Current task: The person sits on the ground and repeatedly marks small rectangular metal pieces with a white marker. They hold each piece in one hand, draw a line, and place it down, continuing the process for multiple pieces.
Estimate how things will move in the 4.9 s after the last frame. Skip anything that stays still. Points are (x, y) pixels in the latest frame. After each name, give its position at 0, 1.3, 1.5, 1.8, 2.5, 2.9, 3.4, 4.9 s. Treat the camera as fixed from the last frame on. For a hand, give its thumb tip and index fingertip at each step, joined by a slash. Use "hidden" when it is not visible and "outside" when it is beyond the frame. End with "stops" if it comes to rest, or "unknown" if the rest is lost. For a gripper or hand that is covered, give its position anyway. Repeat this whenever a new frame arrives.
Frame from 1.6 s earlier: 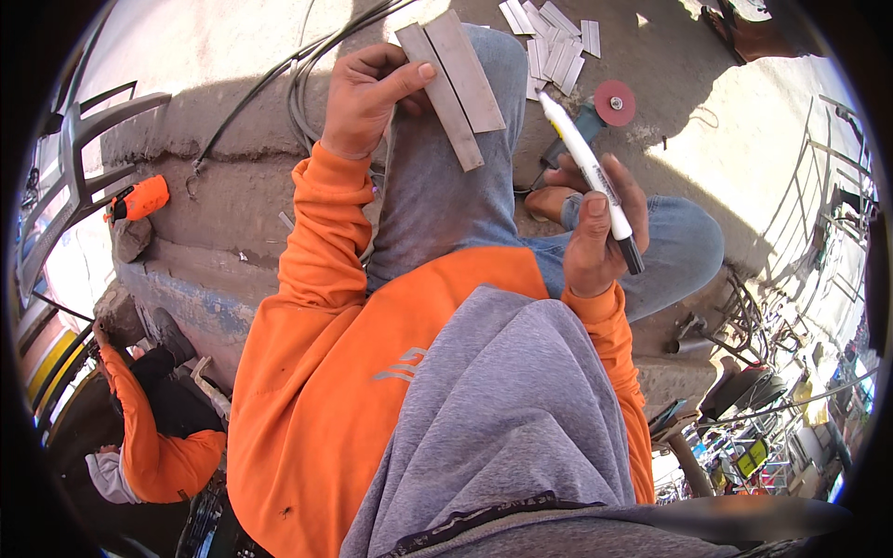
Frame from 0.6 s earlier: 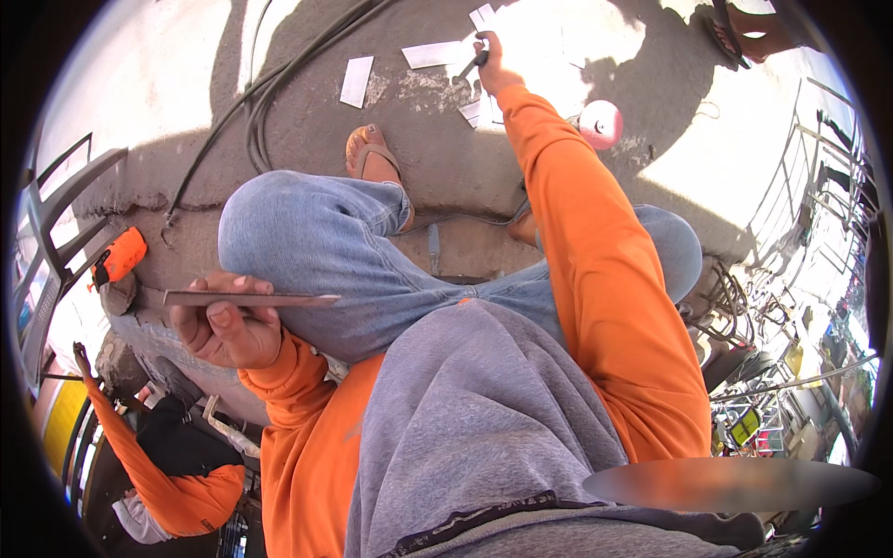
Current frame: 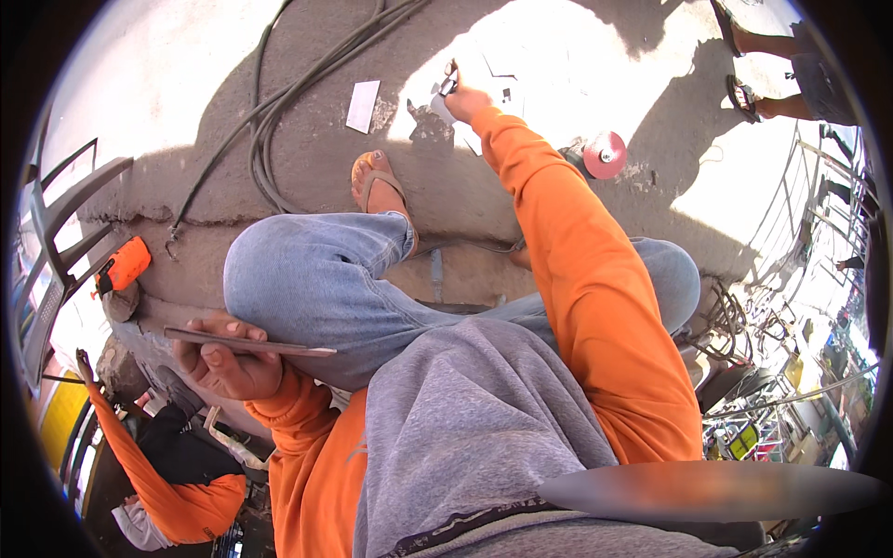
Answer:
white marker with black cap: (448, 84) (450, 312) (460, 312) (485, 323) (490, 330) (490, 332) (493, 329) (464, 324)
long narrow metal strip: (251, 343) (344, 313) (350, 314) (370, 302) (378, 295) (386, 295) (383, 294) (372, 306)
small rectangular metal plate: (445, 106) (341, 281) (354, 283) (372, 276) (385, 279) (394, 281) (389, 275) (391, 286)
left hand: (202, 353)/(181, 320) (309, 296)/(317, 274) (328, 307)/(332, 278) (352, 307)/(347, 271) (361, 304)/(358, 275) (366, 301)/(362, 268) (355, 301)/(358, 267) (330, 294)/(332, 282)
right hand: (438, 96)/(448, 74) (373, 336)/(402, 344) (382, 327)/(407, 340) (388, 325)/(429, 338) (388, 318)/(432, 337) (391, 317)/(437, 339) (390, 320)/(435, 339) (378, 324)/(415, 345)

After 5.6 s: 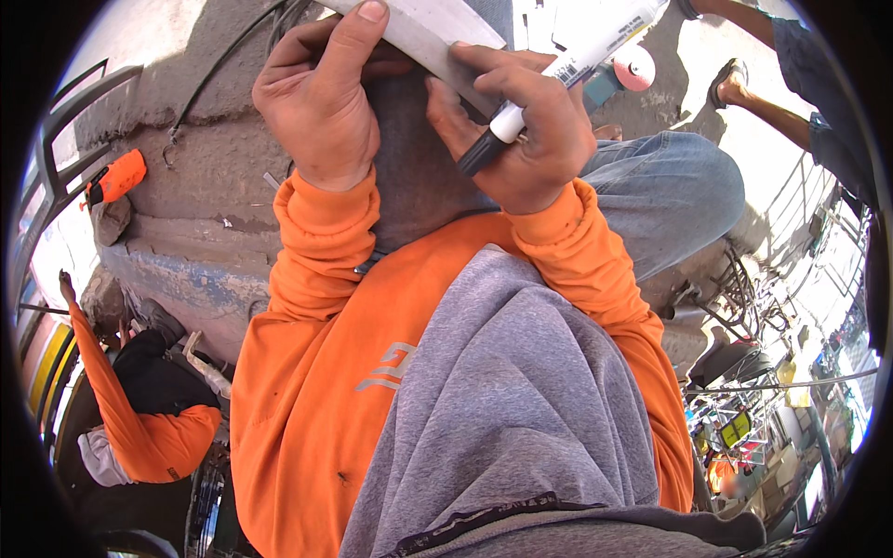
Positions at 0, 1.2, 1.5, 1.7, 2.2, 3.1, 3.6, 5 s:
white marker with black cap: (565, 75) (524, 50) (519, 48) (526, 59) (552, 191) (516, 63) (576, 179) (387, 17)
long narrow metal strip: (419, 45) (408, 72) (407, 73) (408, 73) (400, 72) (398, 70) (397, 71) (216, 137)
small rectangular metal plate: (446, 20) (443, 42) (442, 43) (443, 43) (437, 45) (435, 40) (433, 41) hidden
left hand: (351, 17)/(353, 16) (395, 42)/(384, 48) (395, 42)/(385, 49) (393, 44)/(383, 50) (387, 40)/(376, 43) (387, 38)/(378, 42) (384, 34)/(375, 40) (174, 158)/(174, 122)
right hand: (450, 82)/(481, 82) (527, 56)/(508, 14) (520, 55)/(502, 14) (521, 65)/(506, 24) (554, 198)/(542, 161) (504, 76)/(494, 31) (567, 199)/(564, 146) (387, 29)/(381, 11)

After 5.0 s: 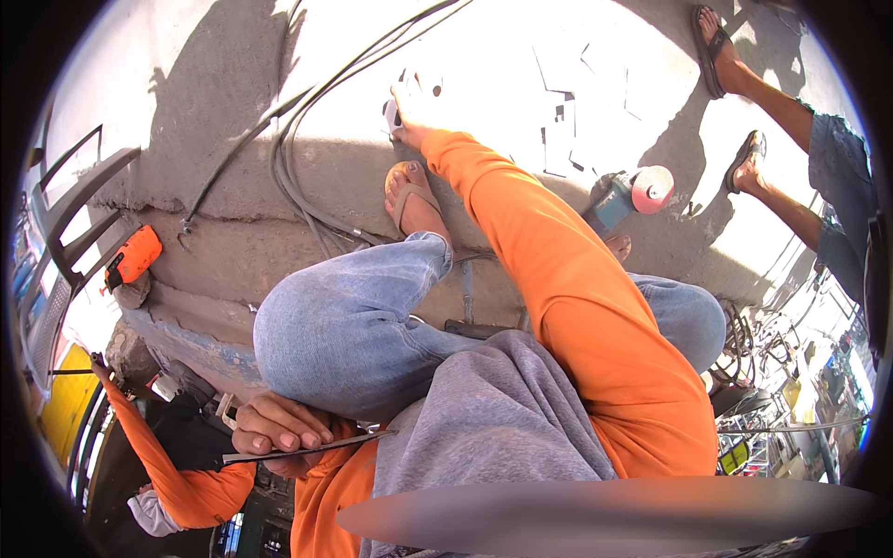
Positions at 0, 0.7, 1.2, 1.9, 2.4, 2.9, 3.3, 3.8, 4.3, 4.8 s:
white marker with black cap: (395, 114) (608, 85) (561, 331) (592, 407) (592, 424) (585, 421) (582, 422) (580, 424) (577, 404) (604, 408)
long narrow metal strip: (304, 449) (372, 404) (424, 382) (452, 381) (452, 390) (453, 386) (449, 372) (442, 389) (437, 392) (477, 393)
small rectangular metal plate: (406, 100) (509, 104) (452, 365) (478, 366) (478, 378) (480, 378) (475, 360) (468, 379) (463, 377) (501, 385)
left hand: (279, 467)/(262, 442) (334, 411)/(323, 373) (398, 374)/(413, 332) (439, 390)/(455, 344) (439, 396)/(455, 356) (425, 388)/(436, 351) (397, 383)/(423, 358) (379, 374)/(409, 363) (399, 389)/(406, 365) (404, 388)/(425, 357)
right hand: (397, 130)/(388, 106) (523, 72)/(596, 46) (433, 365)/(514, 307) (474, 392)/(522, 418) (474, 394)/(523, 432) (466, 389)/(511, 430) unknown

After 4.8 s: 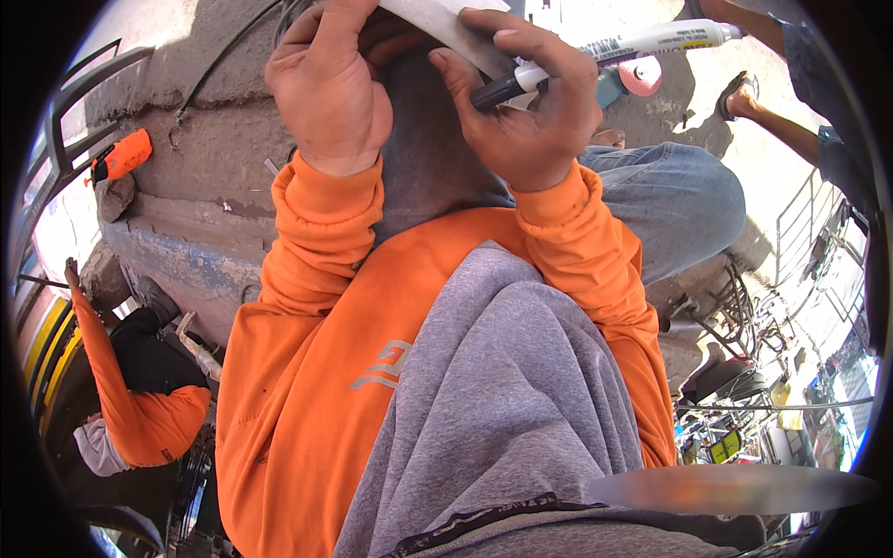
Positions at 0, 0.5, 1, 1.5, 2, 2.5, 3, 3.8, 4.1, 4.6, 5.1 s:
white marker with black cap: (607, 53) (598, 78) (588, 70) (583, 53) (659, 85) (670, 70) (659, 69) (639, 58) (639, 67) (632, 62) (630, 61)
long narrow metal strip: (440, 25) (405, 17) (395, 20) (391, 17) (459, 4) (510, 97) (541, 66) (488, 97) (485, 108) (479, 109) (477, 107)
small rectangular metal plate: (467, 6) outside outside outside outside (571, 81) (598, 52) (526, 97) (521, 108) (514, 111) (512, 109)
left hand: outside (359, 4)/(378, 4) (358, 6)/(379, 10) outside/(369, 1) outside (543, 73)/(519, 68) (541, 82)/(504, 73) (527, 51)/(496, 63) (525, 64)/(499, 73) (514, 73)/(490, 78) (505, 74)/(487, 80)
right hand: (441, 60)/(496, 38) (448, 60)/(492, 55) (445, 59)/(496, 42) (428, 73)/(497, 34) (531, 54)/(639, 50) (603, 71)/(667, 52) (585, 80)/(655, 53) (568, 36)/(625, 29) (561, 47)/(627, 36) (551, 56)/(617, 34) (549, 61)/(613, 31)

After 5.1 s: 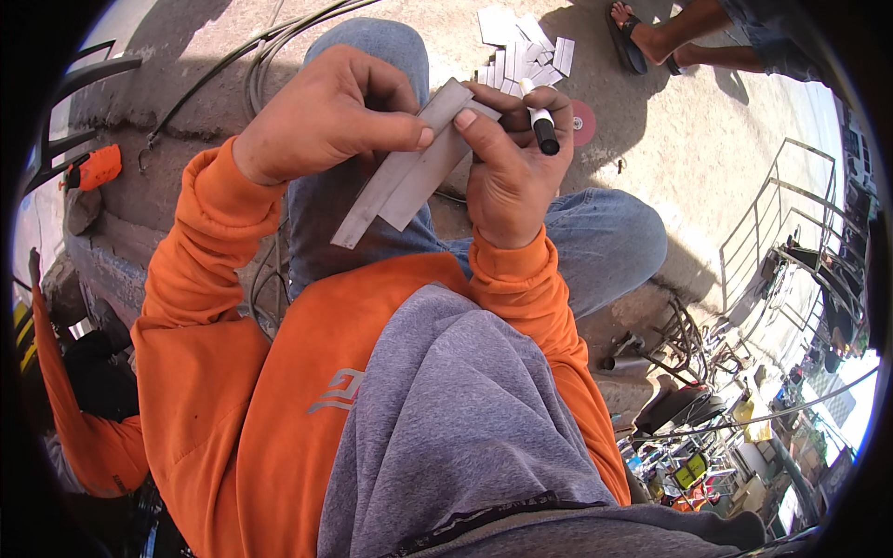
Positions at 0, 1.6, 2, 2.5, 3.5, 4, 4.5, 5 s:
white marker with black cap: (537, 116) (536, 117) (565, 111) (558, 103) (524, 84) (500, 120) (561, 112) (564, 73)
long narrow metal strip: (402, 163) (423, 60) (462, 70) (450, 58) (307, 87) (313, 69) (324, 81) (357, 94)
small rectangular metal plate: (431, 165) (435, 17) (473, 25) (461, 12) (331, 60) (334, 46) (345, 60) (382, 72)
left hand: (425, 135)/(412, 139) (402, 48)/(401, 54) (456, 61)/(452, 67) (443, 44)/(440, 52) (322, 57)/(318, 74) (303, 35)/(308, 50) (306, 46)/(318, 55) (350, 51)/(357, 71)
right hand: (466, 121)/(525, 90) (409, 101)/(468, 100) (445, 89)/(505, 87) (435, 82)/(492, 76) (522, 74)/(481, 72) (527, 101)/(496, 104) (539, 102)/(563, 78) (567, 61)/(546, 36)

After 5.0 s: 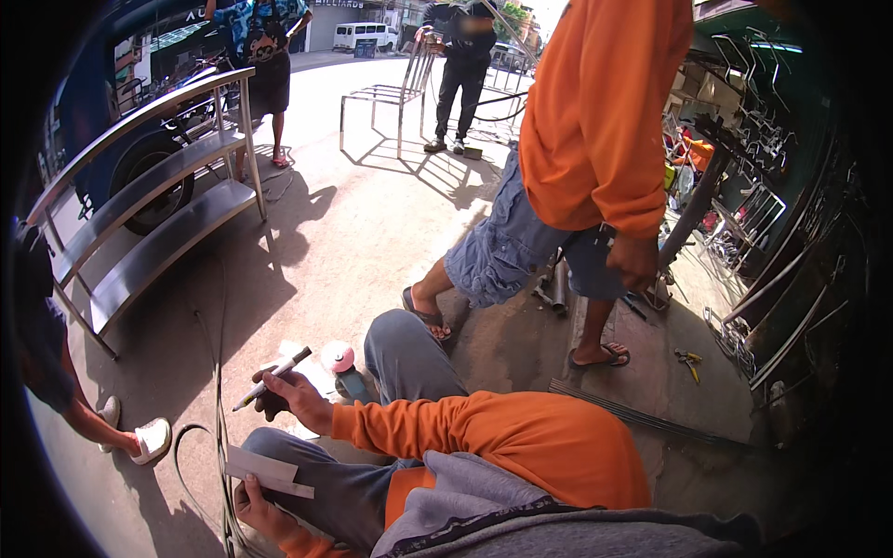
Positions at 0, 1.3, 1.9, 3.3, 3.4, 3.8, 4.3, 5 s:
white marker with black cap: (272, 378) (305, 393) (301, 411) (289, 414) (288, 414) (290, 413) (305, 425) (251, 324)
long narrow metal strip: (271, 481) (272, 487) (273, 486) (281, 462) (281, 463) (280, 461) (279, 461) (240, 390)
small rectangular metal plate: (262, 465) (272, 470) (271, 472) (281, 444) (281, 444) (279, 442) (275, 442) (235, 365)
left hand: (245, 473)/(258, 476) (257, 477)/(262, 481) (258, 480)/(261, 479) (267, 456)/(273, 465) (268, 456)/(273, 465) (266, 454)/(272, 462) (265, 452)/(270, 460) (220, 385)/(227, 385)
right hand: (264, 377)/(255, 381) (278, 403)/(274, 399) (279, 417)/(272, 409) (267, 429)/(264, 416) (266, 429)/(262, 417) (265, 428)/(264, 420) (283, 440)/(281, 431) (234, 357)/(226, 335)

